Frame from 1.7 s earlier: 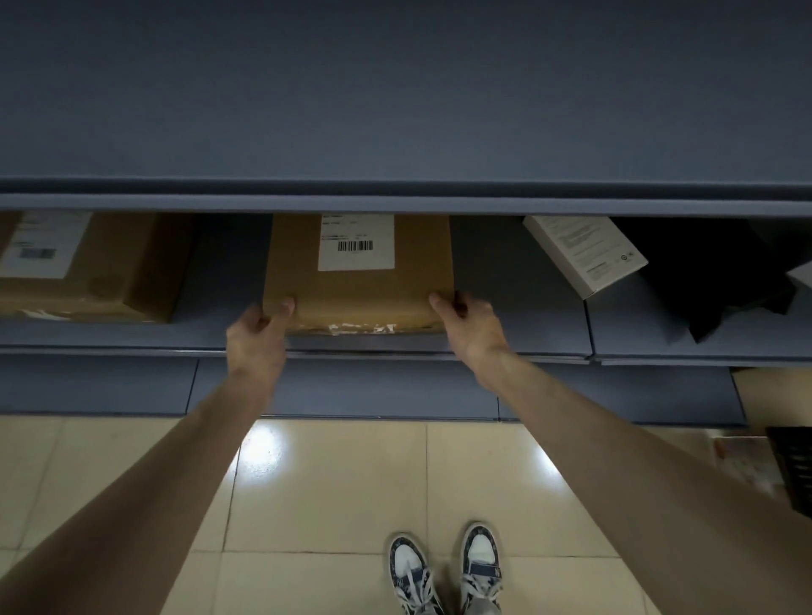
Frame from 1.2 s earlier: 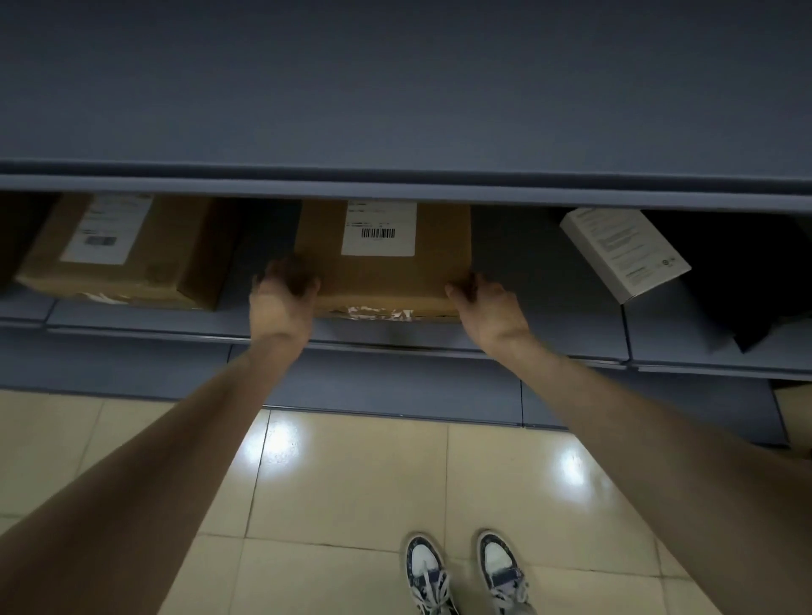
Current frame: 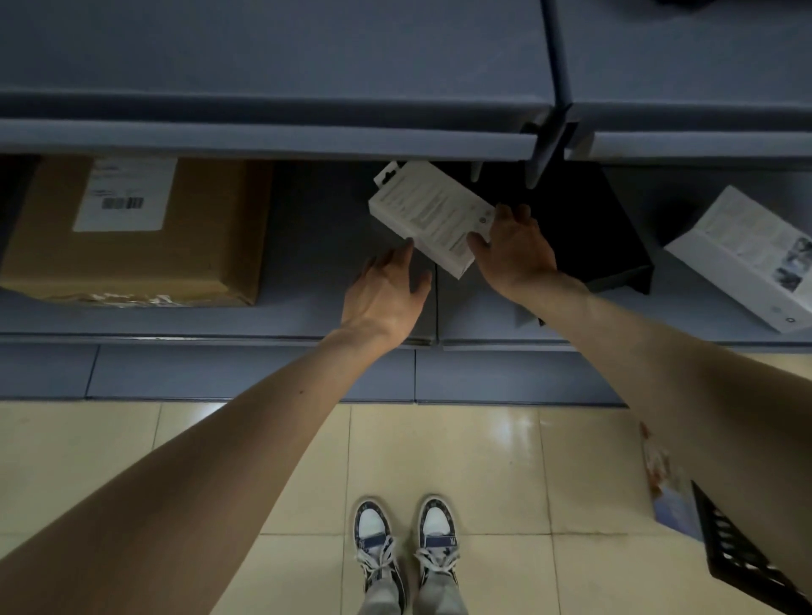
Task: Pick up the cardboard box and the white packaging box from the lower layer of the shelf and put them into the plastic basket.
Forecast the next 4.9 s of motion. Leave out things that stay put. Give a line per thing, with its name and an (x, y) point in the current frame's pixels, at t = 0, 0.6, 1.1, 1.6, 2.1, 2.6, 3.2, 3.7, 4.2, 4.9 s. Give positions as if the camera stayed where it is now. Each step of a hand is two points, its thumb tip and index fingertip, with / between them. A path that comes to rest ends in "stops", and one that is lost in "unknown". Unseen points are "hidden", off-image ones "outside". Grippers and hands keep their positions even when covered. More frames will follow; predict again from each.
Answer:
flat white box with hang tab: (433, 216) (422, 250) (421, 252) (384, 252) (379, 277) (389, 280) (389, 312) (386, 294) (395, 301) (392, 390)
left hand: (426, 268)/(408, 233) (397, 298)/(389, 271) (409, 284)/(415, 282) (369, 279)/(349, 227) (351, 302)/(353, 283) (350, 302)/(352, 270) (338, 292)/(329, 261) (365, 310)/(350, 307) (368, 282)/(357, 258) (344, 410)/(338, 343)
right hand: (471, 230)/(498, 212) (442, 288)/(449, 300) (433, 288)/(458, 260) (424, 294)/(417, 271) (422, 306)/(421, 300) (414, 328)/(416, 323) (442, 305)/(444, 311) (436, 324)/(441, 329) (428, 314)/(424, 312) (442, 415)/(431, 410)

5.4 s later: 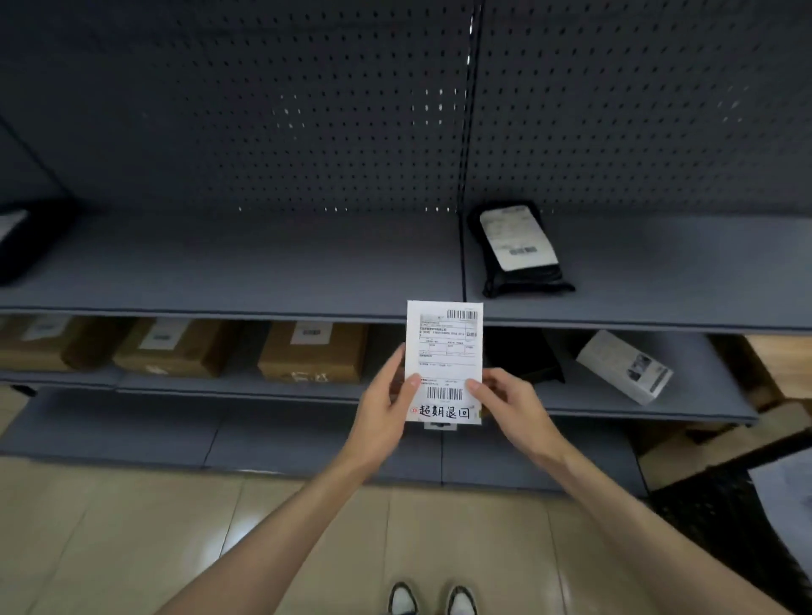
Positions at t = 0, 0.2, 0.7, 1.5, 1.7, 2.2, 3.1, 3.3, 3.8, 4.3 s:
flat white box with hang tab: (444, 361) (451, 250) (457, 23) (602, 77) (763, 127) outside outside outside outside outside
left hand: (416, 378)/(410, 342) (420, 266)/(418, 228) (415, 44)/(411, 2) (556, 86)/(564, 44) (706, 135)/(732, 91) outside outside outside outside outside
right hand: (470, 384)/(465, 381) (478, 272)/(471, 270) (507, 37)/(489, 48) (692, 117)/(685, 138) outside outside outside outside outside outside

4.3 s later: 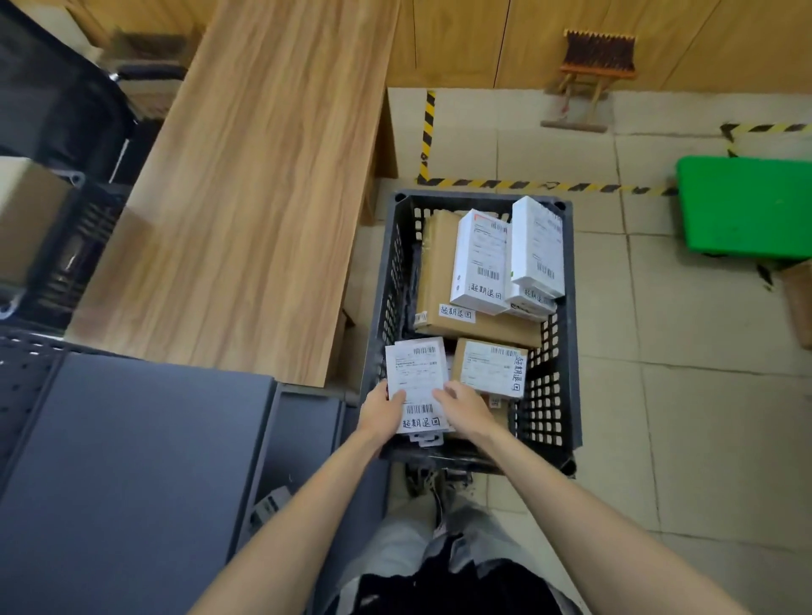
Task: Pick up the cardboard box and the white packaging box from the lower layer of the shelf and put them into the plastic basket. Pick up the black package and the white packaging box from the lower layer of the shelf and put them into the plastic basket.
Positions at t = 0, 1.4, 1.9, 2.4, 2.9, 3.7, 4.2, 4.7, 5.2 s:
left hand: (400, 395)/(409, 385) outside outside outside outside outside outside outside outside
right hand: (436, 390)/(435, 400) outside outside outside outside outside outside outside outside

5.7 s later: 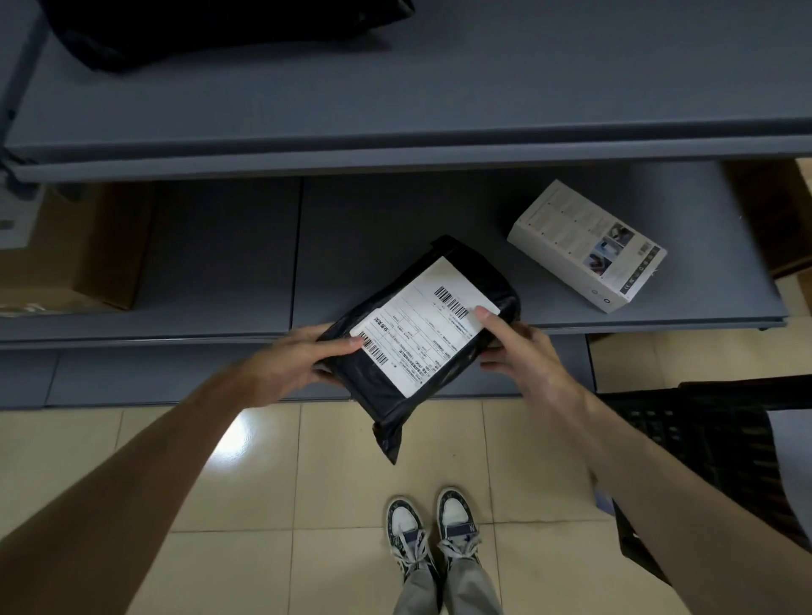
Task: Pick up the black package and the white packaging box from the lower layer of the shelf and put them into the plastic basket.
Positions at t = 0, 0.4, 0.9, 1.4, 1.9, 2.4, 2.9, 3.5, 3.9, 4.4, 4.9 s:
black plastic package with label: (422, 331) (434, 318) (427, 306) (426, 314) (437, 315) (426, 301) (375, 258) (335, 241) stops
left hand: (360, 346)/(375, 339) (360, 323)/(357, 311) (434, 336)/(427, 343) (398, 319)/(402, 319) (406, 321)/(413, 311) (393, 316)/(400, 316) (340, 274)/(351, 275) (300, 257)/(314, 258) (302, 243)/(289, 224) (518, 264)/(496, 248) (592, 270)/(565, 236)
right hand: (475, 312)/(482, 324) (494, 322)/(481, 321) (461, 356)/(449, 345) (471, 326)/(470, 310) (473, 322)/(463, 299) (466, 315)/(461, 327) (409, 284)/(403, 277) (364, 257)/(371, 250) (395, 247)/(409, 236) (599, 240)/(608, 222) (635, 252)/(640, 244)

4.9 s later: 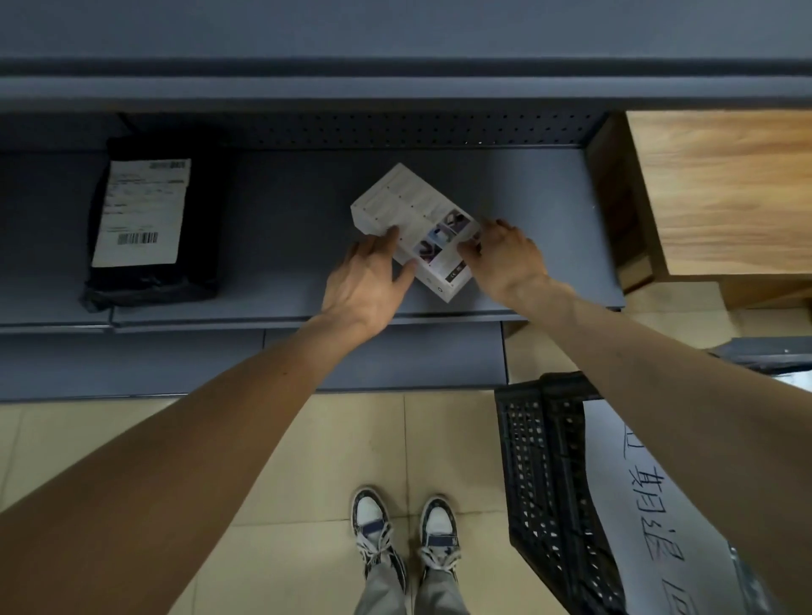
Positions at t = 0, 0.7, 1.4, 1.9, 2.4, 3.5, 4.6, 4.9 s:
white box with printed pictures: (420, 231) (421, 257) (423, 255) (405, 258) (378, 262) (405, 286) (406, 308) (431, 352)
left hand: (412, 257)/(394, 221) (403, 275)/(390, 231) (437, 263)/(408, 254) (405, 265)/(401, 274) (352, 272)/(360, 234) (372, 294)/(374, 278) (372, 336)/(365, 298) (384, 401)/(374, 336)
right hand: (465, 239)/(479, 231) (441, 286)/(439, 293) (440, 271)/(449, 268) (430, 281)/(423, 270) (401, 284)/(390, 284) (435, 307)/(429, 288) (441, 345)/(438, 311) (487, 410)/(480, 359)

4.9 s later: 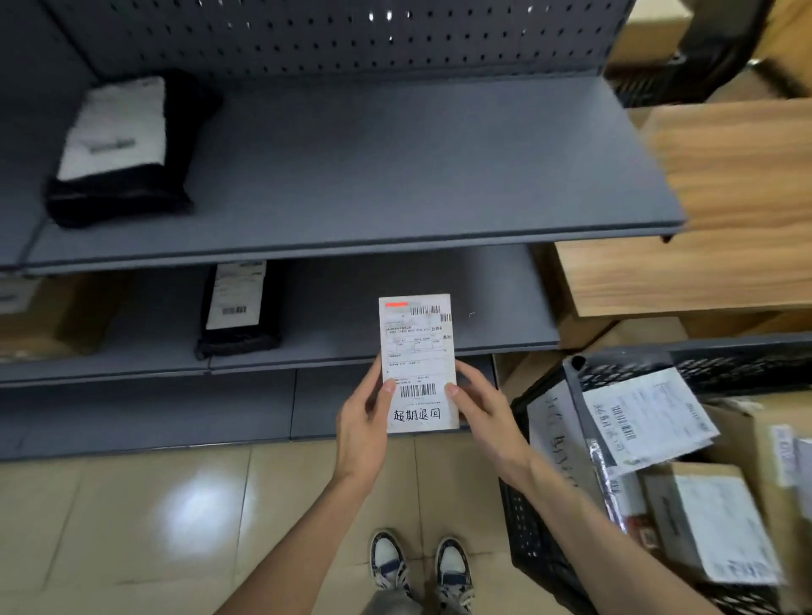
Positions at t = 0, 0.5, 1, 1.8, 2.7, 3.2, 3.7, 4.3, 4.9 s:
white box with printed pictures: (419, 363) (503, 338) outside outside hidden outside outside (734, 546) (742, 541)
left hand: (393, 384)/(386, 352) (458, 376)/(439, 309) unknown
right hand: (450, 390)/(446, 365) (562, 385)/(546, 337) outside outside unknown

